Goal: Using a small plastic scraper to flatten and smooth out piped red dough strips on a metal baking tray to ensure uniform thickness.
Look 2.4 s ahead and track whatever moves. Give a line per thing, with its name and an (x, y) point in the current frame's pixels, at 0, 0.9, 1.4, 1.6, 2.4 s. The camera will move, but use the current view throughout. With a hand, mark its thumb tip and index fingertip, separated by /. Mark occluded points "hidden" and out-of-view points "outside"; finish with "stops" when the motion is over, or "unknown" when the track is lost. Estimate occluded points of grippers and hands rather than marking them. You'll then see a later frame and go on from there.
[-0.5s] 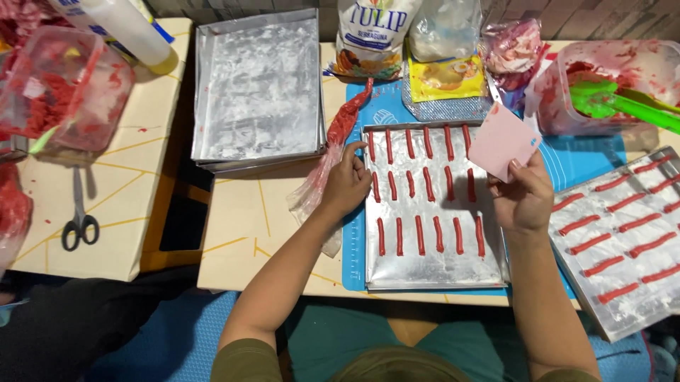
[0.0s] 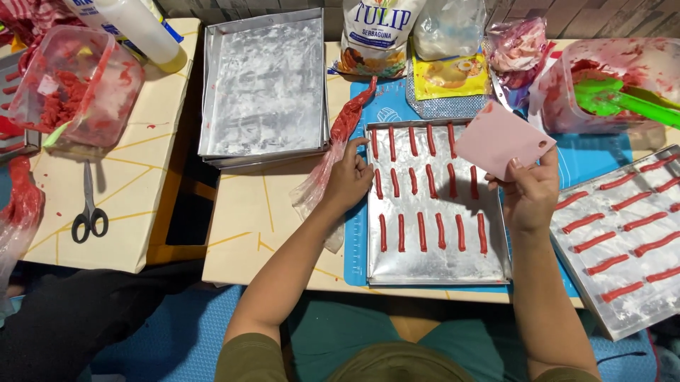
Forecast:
pink plastic scraper: (504, 141) (535, 132) (423, 184) (409, 184) (411, 180)
right hand: (514, 163)/(529, 135) (546, 153)/(571, 134) (440, 185)/(440, 178) (428, 188)/(424, 180) (426, 183)/(425, 178)

